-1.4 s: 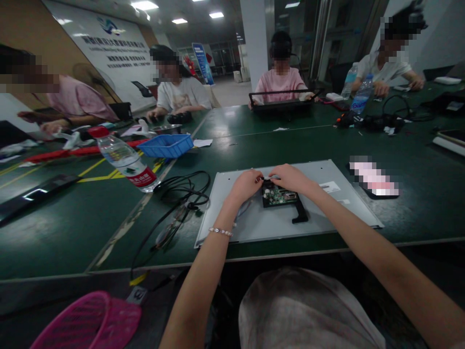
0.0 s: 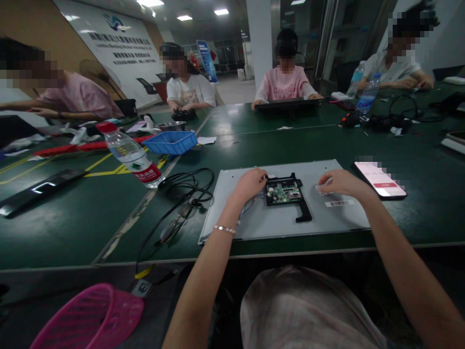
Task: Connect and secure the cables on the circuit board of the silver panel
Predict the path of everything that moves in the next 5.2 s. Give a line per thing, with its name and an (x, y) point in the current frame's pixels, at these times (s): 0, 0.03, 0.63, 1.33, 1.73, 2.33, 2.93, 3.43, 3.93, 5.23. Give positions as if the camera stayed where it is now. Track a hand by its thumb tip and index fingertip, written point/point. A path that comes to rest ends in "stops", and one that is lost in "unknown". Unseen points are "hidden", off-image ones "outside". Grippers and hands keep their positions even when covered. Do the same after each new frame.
white tape strip: hidden hidden hidden hidden (237, 189) (241, 187) (255, 206) (252, 204) (250, 204) (249, 202)
white tape strip: (320, 189) (320, 189) (306, 191) (305, 191) (305, 190) (305, 191) stops
left hand: (265, 180)/(268, 179) (266, 180)/(268, 179) (265, 180)/(267, 179) (262, 175)/(264, 171) (236, 189)/(231, 185) (226, 189)/(235, 182) (242, 198)/(254, 190) (243, 200)/(254, 186) (238, 196)/(245, 191) (241, 196)/(247, 196)
right hand: (320, 189)/(320, 187) (320, 190)/(320, 188) (307, 192)/(304, 191) (304, 189)/(302, 187) (304, 183)/(301, 184) (305, 185)/(301, 187) (277, 217)/(263, 205) (257, 241)/(251, 220) (261, 235)/(252, 220) (260, 231)/(251, 214)

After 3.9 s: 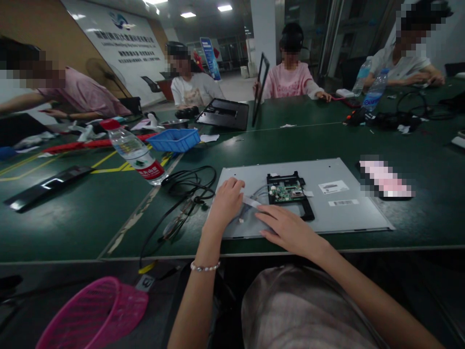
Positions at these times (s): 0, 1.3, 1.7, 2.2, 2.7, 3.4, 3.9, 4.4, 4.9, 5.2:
white tape strip: (251, 202) (251, 200) (251, 200) (252, 201) (254, 204) (247, 195) (243, 189) (250, 193) hidden hidden
white tape strip: (308, 193) (308, 193) (308, 193) (308, 193) (308, 193) (310, 193) (311, 192) (312, 192) (316, 190) (323, 187)
left hand: (240, 194)/(247, 189) (243, 194)/(249, 194) (241, 197)/(250, 188) (251, 202)/(253, 197) (247, 194)/(249, 189) (234, 188)/(239, 184) (230, 190)/(227, 199) (249, 195)/(254, 189) (248, 195)/(248, 183) (248, 194)/(249, 181)
right hand: (263, 233)/(254, 218) (261, 229)/(253, 212) (256, 231)/(250, 216) (256, 231)/(252, 215) (271, 227)/(262, 214) (311, 196)/(305, 191) (315, 194)/(312, 186) (321, 191)/(314, 187) (317, 192)/(313, 188) (328, 188)/(323, 184)

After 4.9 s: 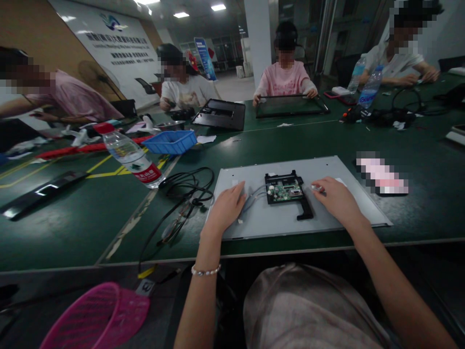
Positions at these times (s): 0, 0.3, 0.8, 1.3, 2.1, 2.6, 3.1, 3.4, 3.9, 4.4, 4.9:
left hand: (246, 196)/(246, 183) (246, 195)/(247, 182) (267, 183)/(270, 176) (272, 171)/(272, 174) (273, 172)/(272, 158) (272, 194)/(273, 168) (271, 197)/(272, 168) (271, 197)/(272, 170) (271, 197)/(270, 170) (271, 202)/(272, 168) (271, 204)/(271, 169)
right hand: (316, 191)/(311, 187) (326, 186)/(321, 182) (323, 186)/(318, 183) (321, 188)/(315, 187) (319, 190)/(315, 185) (326, 187)/(323, 180) (279, 166)/(274, 161) (275, 168)/(271, 167) (296, 160)/(297, 164) (303, 167)/(301, 168) (282, 168)/(281, 170)

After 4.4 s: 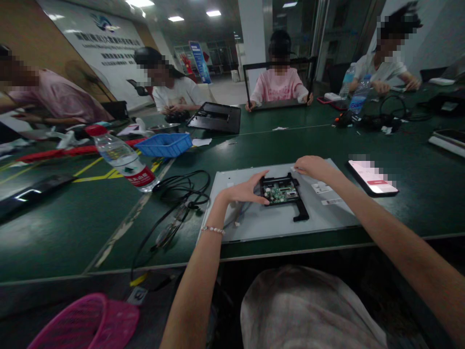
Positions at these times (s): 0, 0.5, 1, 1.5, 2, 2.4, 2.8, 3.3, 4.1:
left hand: (268, 204)/(269, 171) (268, 206)/(267, 172) (268, 206)/(268, 172) (267, 206)/(268, 172) (270, 197)/(269, 169) (271, 180)/(272, 174) (267, 168)/(270, 168) (265, 166)/(267, 166) (268, 173)/(269, 175)
right hand: (298, 169)/(296, 170) (278, 171)/(277, 173) (272, 176)/(272, 179) (310, 170)/(305, 171) (313, 178)/(309, 178) stops

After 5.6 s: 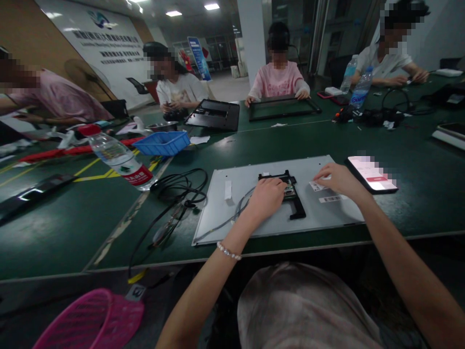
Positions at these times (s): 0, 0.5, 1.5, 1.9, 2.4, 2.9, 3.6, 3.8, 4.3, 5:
white tape strip: (228, 190) (228, 190) (228, 190) (228, 190) (228, 188) (227, 187) (239, 202) (240, 202) (239, 203) (243, 209)
white tape strip: (315, 185) (302, 185) (299, 191) (300, 192) (299, 190) hidden hidden hidden hidden hidden
left hand: (283, 191)/(287, 189) (283, 190)/(287, 188) (295, 200)/(299, 194) (296, 202)/(299, 194) (237, 197)/(243, 186) (228, 198)/(230, 200) (238, 213)/(240, 207) (234, 215)/(238, 208) (241, 216)/(247, 205) (245, 214)/(242, 200)
right hand: (316, 181)/(314, 182) (306, 184)/(304, 182) (300, 189)/(300, 189) (300, 192)/(300, 191) (304, 184)/(300, 185) (293, 184)/(287, 184) (251, 218)/(238, 207) (248, 216)/(243, 219) (248, 223)/(243, 224) (258, 245)/(249, 223)

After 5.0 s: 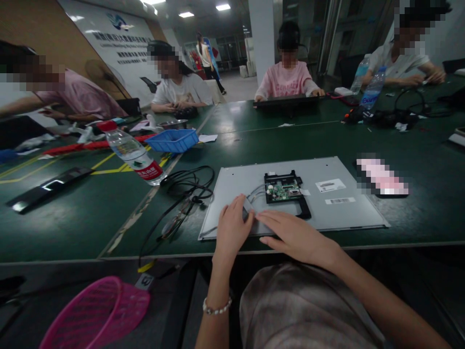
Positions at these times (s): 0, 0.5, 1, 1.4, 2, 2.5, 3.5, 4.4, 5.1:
white tape strip: (248, 206) (247, 202) (234, 183) hidden hidden hidden (232, 195) hidden hidden
white tape strip: hidden (305, 188) (307, 191) (317, 185) (316, 186) (316, 186) (316, 186) hidden hidden
left hand: (251, 211)/(248, 197) (252, 215)/(253, 203) (234, 199)/(240, 196) (252, 193)/(253, 190) (272, 172)/(271, 177) (274, 162)/(274, 165) (289, 210)/(291, 192) (271, 170)/(272, 166) (273, 168)/(271, 167)
right hand: (263, 242)/(254, 219) (309, 190)/(304, 185) (310, 190)/(308, 190) (322, 184)/(319, 179) (317, 185)/(313, 185) (317, 185)/(313, 185) (318, 187)/(316, 185) (313, 189)/(308, 183) (313, 188)/(308, 183)

